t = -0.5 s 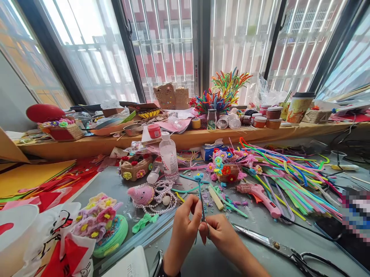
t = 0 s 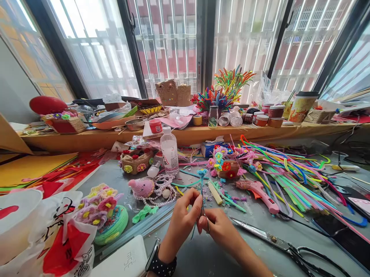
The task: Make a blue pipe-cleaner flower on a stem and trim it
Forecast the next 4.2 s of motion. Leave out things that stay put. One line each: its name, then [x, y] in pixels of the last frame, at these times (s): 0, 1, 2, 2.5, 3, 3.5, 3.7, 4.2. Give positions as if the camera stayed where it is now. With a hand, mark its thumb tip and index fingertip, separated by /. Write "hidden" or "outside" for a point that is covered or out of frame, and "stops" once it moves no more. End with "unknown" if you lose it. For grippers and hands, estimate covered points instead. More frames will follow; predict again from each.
right hand: [199, 217]/[200, 236] [202, 220]/[199, 237] [204, 215]/[202, 234] [202, 211]/[209, 232] [207, 213]/[203, 229] [203, 210]/[208, 232] [203, 210]/[207, 234] [204, 217]/[201, 234]

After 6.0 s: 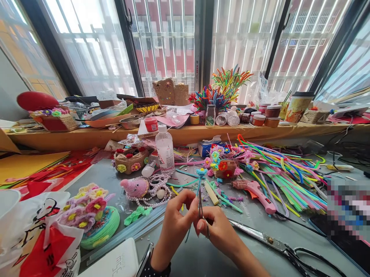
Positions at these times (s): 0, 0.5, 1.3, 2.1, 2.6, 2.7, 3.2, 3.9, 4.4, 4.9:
right hand: [199, 222]/[199, 238] [190, 216]/[204, 237] [194, 217]/[204, 239] [195, 218]/[202, 236] [190, 214]/[202, 238] [191, 213]/[201, 238] [198, 218]/[197, 237] [199, 215]/[199, 235] [198, 213]/[202, 236] [203, 218]/[198, 236]

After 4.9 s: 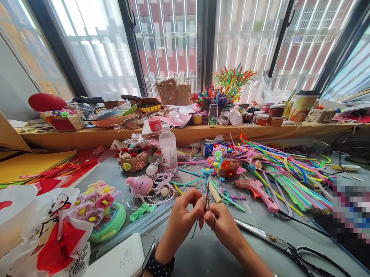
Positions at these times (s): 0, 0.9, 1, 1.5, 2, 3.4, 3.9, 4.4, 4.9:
blue pipe-cleaner flower on a stem: [206, 182] [205, 181] [204, 180] [202, 179] [199, 180] [196, 177] [195, 180] [200, 180] [201, 181]
right hand: [206, 214]/[201, 232] [203, 211]/[203, 231] [201, 212]/[204, 232] [204, 214]/[202, 231] [197, 212]/[206, 232] [200, 215]/[204, 235] [194, 214]/[203, 236] [203, 216]/[200, 235] [195, 210]/[205, 234]

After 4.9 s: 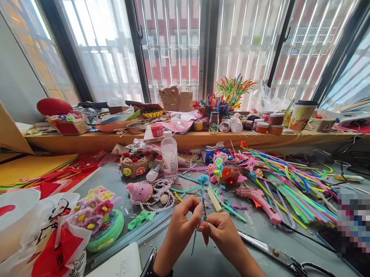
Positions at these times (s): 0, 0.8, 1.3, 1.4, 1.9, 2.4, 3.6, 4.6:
left hand: [201, 204]/[199, 217] [203, 203]/[202, 218] [201, 201]/[200, 210] [203, 201]/[201, 210] [204, 203]/[197, 212] [201, 201]/[195, 212] [201, 202]/[195, 211] [201, 200]/[200, 209]
right hand: [196, 220]/[206, 246] [204, 228]/[203, 248] [200, 230]/[202, 246] [203, 231]/[201, 246] [197, 221]/[206, 246] [202, 225]/[201, 246] [200, 224]/[202, 246] [197, 220]/[207, 245]

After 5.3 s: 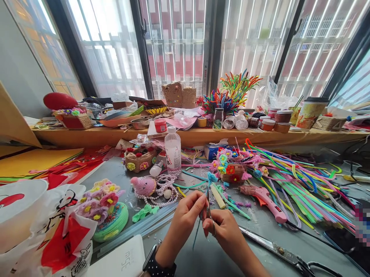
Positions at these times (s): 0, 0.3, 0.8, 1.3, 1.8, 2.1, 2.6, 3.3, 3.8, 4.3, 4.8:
right hand: [202, 219]/[207, 239] [207, 221]/[205, 240] [202, 217]/[208, 238] [205, 220]/[208, 238] [198, 213]/[211, 239] [204, 221]/[205, 240] [206, 218]/[205, 236] [208, 219]/[206, 238] [205, 216]/[208, 238] stops

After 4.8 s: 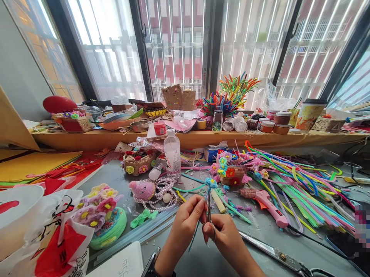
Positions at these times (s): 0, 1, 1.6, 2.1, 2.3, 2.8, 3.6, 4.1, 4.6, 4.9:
blue pipe-cleaner flower on a stem: [209, 190] [209, 192] [205, 190] [207, 190] [206, 191] [204, 189] [200, 188] [192, 190] [199, 203] [200, 212]
small scissors: [209, 215] [209, 216] [208, 215] [207, 216] [208, 216] [207, 216] [212, 212] [210, 214] [219, 205] [229, 203]
left hand: [208, 201]/[206, 214] [208, 202]/[207, 215] [205, 201]/[205, 214] [206, 202]/[205, 216] [206, 202]/[205, 215] [204, 199]/[204, 211] [204, 198]/[202, 204] [195, 191]/[194, 195] [197, 196]/[206, 200] [200, 195]/[209, 206]
right hand: [205, 224]/[207, 247] [205, 224]/[206, 246] [202, 220]/[208, 247] [203, 223]/[204, 247] [203, 221]/[207, 248] [201, 219]/[205, 249] [198, 218]/[197, 231] [196, 218]/[197, 230] [208, 206]/[203, 208] [218, 199]/[217, 191]

